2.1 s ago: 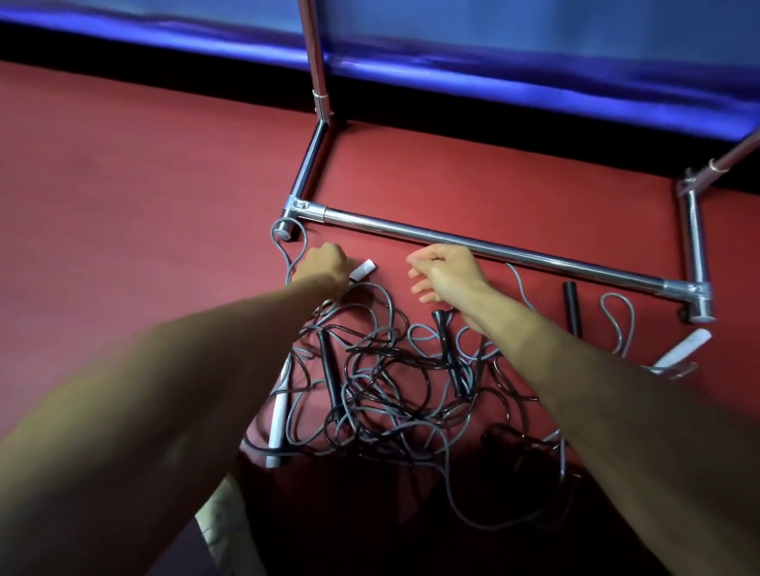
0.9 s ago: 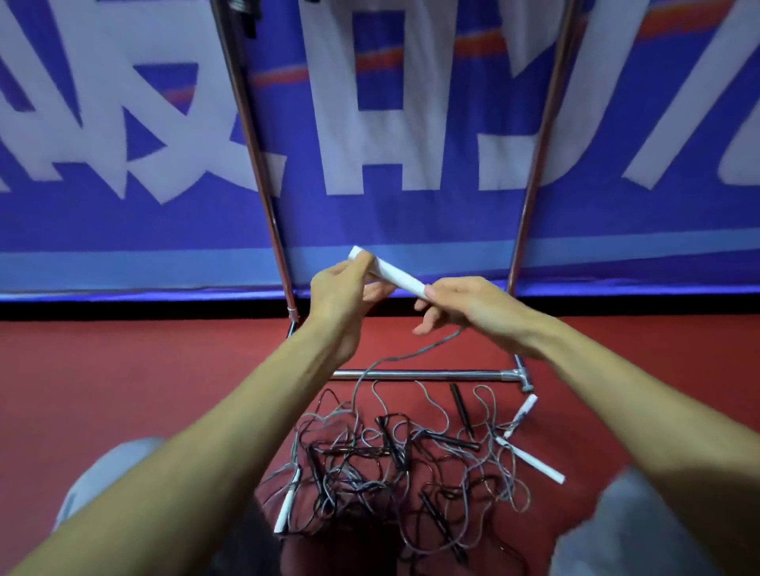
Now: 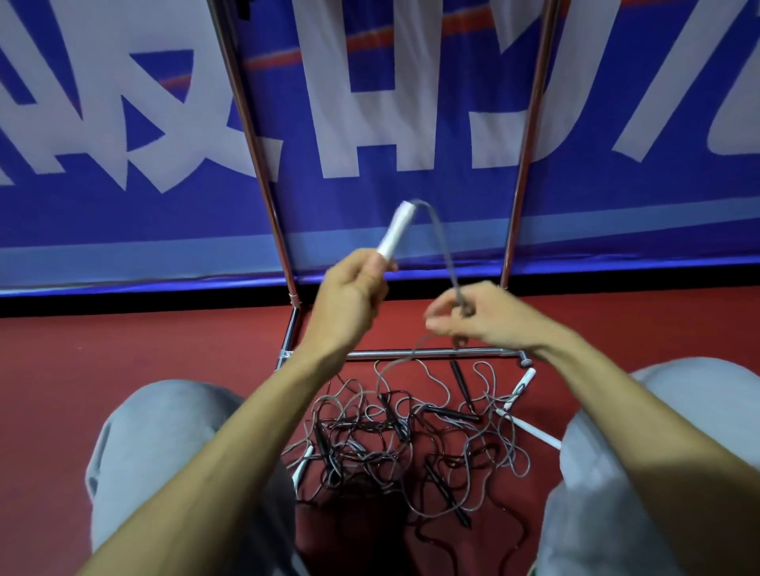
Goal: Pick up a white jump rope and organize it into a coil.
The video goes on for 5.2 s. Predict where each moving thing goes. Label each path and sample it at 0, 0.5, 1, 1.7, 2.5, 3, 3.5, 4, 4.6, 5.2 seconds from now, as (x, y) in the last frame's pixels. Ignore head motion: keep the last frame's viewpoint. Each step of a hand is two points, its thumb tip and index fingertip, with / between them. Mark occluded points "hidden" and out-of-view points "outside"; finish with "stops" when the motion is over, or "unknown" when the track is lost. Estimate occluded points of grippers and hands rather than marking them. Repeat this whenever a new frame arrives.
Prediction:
white-handled jump rope with gray cord: (392, 240) (341, 263) (421, 312) (368, 306) (410, 321) (380, 286) (334, 284) (404, 309) (378, 287) (337, 280)
left hand: (380, 253)/(393, 274) (377, 257)/(349, 286) (449, 326)/(462, 317) (384, 259)/(393, 261) (430, 341)/(438, 342) (416, 278)/(427, 283) (345, 241)/(353, 234) (434, 316)/(447, 325) (407, 279)/(420, 288) (341, 232)/(356, 231)
right hand: (425, 323)/(426, 324) (454, 281)/(448, 293) (556, 214)/(544, 225) (405, 366)/(389, 365) (497, 233)/(496, 243) (475, 253)/(467, 260) (403, 327)/(396, 333) (493, 227)/(490, 230) (467, 266)/(462, 263) (400, 332)/(399, 337)

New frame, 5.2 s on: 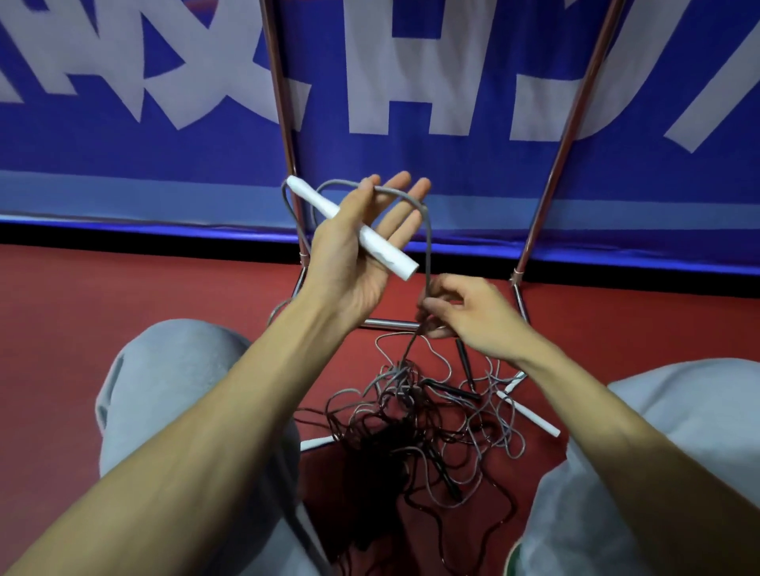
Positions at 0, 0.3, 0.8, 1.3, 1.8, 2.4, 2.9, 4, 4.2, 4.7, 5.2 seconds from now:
white-handled jump rope with gray cord: (366, 236) (381, 238) (431, 283) (393, 239) (364, 251) (441, 295) (395, 238) (464, 298) (449, 281) (377, 242) (393, 245)
left hand: (378, 182)/(396, 182) (412, 234)/(422, 238) (452, 297)/(464, 300) (436, 227)/(442, 225) (367, 200)/(381, 204) (469, 313)/(481, 320) (438, 218)/(449, 224) (496, 307)/(506, 314) (488, 282)/(503, 290) (393, 187)/(406, 176) (426, 220)/(437, 208)
right hand: (422, 301)/(422, 306) (463, 256)/(461, 258) (543, 210)/(539, 217) (463, 282)/(445, 271) (437, 297)/(430, 306) (558, 196)/(555, 198) (479, 247)/(468, 250) (580, 195)/(580, 188) (552, 213)/(555, 209) (441, 340)/(422, 343) (478, 244)/(481, 243)

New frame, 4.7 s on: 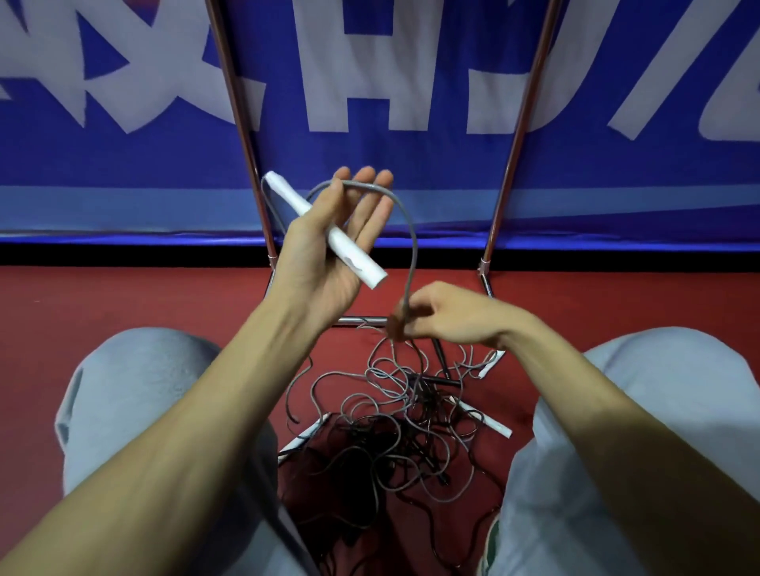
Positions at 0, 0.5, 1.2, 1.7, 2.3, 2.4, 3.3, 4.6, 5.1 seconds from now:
white-handled jump rope with gray cord: (336, 239) (352, 240) (398, 264) (343, 244) (348, 264) (365, 273) (392, 260) (408, 244) (300, 195)
left hand: (346, 183)/(358, 172) (382, 214)/(393, 202) (432, 262)/(444, 265) (352, 184)/(359, 180) (358, 214)/(381, 227) (384, 230)/(403, 245) (401, 267)/(393, 280) (419, 245)/(384, 274) (317, 180)/(329, 214)
right hand: (407, 330)/(388, 335) (434, 235)/(437, 233) (506, 199)/(502, 200) (414, 319)/(390, 319) (453, 229)/(455, 238) (477, 205)/(479, 214) (486, 236)/(474, 256) (477, 189)/(473, 251) (376, 303)/(396, 329)

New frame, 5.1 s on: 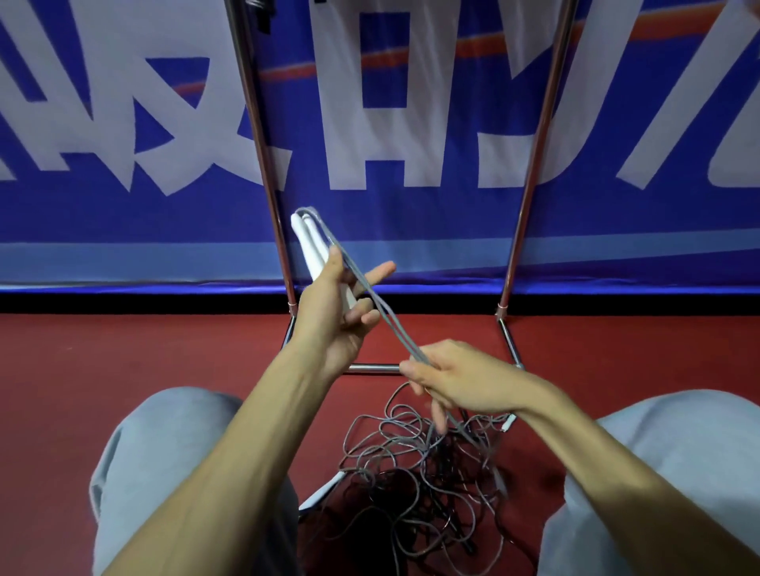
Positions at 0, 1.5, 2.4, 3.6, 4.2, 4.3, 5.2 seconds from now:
white-handled jump rope with gray cord: (325, 261) (419, 276) (451, 361) (423, 278) (437, 363) (443, 372) (435, 264)
left hand: (341, 247)/(352, 278) (383, 294)/(414, 260) (420, 337)/(401, 359) (405, 286)/(403, 295) (428, 393)/(412, 363) (441, 406)/(422, 377) (427, 277)/(433, 242)
right hand: (397, 362)/(417, 390) (448, 315)/(470, 341) (458, 319)/(462, 329) (452, 350)/(454, 371) (467, 357)/(458, 351) (463, 354)/(466, 349) (471, 304)/(455, 316)

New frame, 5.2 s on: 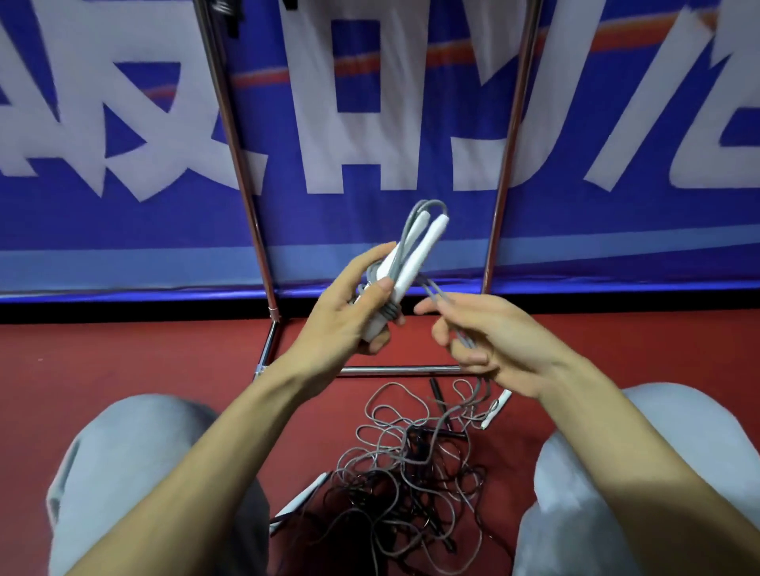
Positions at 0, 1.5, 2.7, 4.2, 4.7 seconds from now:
white-handled jump rope with gray cord: (399, 266) (420, 291) (435, 375) (414, 373) (409, 307)
left hand: (391, 279)/(397, 244) (411, 324)/(426, 310) (445, 398)/(414, 374) (427, 401)/(396, 369) (395, 320)/(411, 313)
right hand: (435, 304)/(420, 316) (457, 271)/(456, 302) (447, 300)/(452, 311) (433, 318)/(440, 319) (435, 296)/(445, 343)

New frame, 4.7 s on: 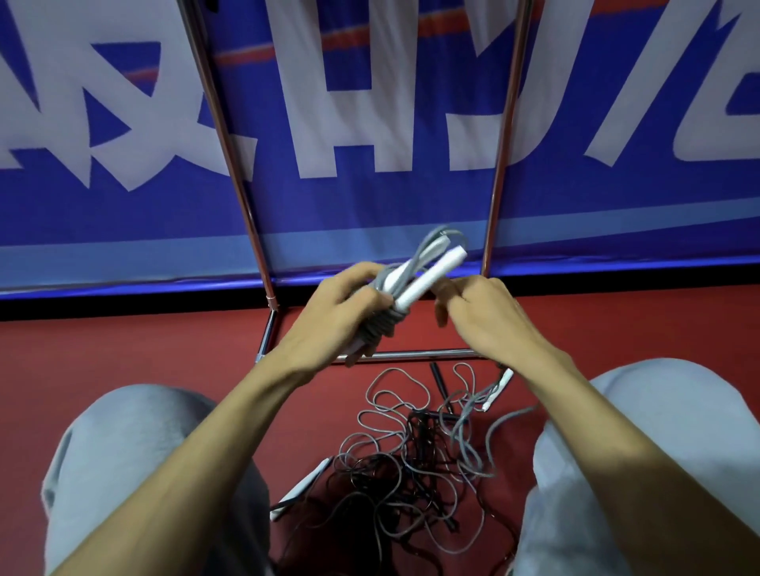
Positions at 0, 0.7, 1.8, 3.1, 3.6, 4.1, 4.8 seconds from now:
white-handled jump rope with gray cord: (403, 289) (374, 292) (381, 278) (425, 370) (382, 292) (357, 280) (422, 364)
left hand: (387, 302)/(405, 294) (378, 308)/(361, 285) (372, 272)/(391, 249) (444, 384)/(401, 372) (381, 280)/(396, 239) (368, 287)/(357, 279) (453, 392)/(419, 382)
right hand: (430, 276)/(441, 324) (430, 353)/(433, 359) (421, 292)/(465, 340) (419, 295)/(442, 295) (425, 294)/(437, 323) (435, 340)/(450, 360) (418, 301)/(414, 304)

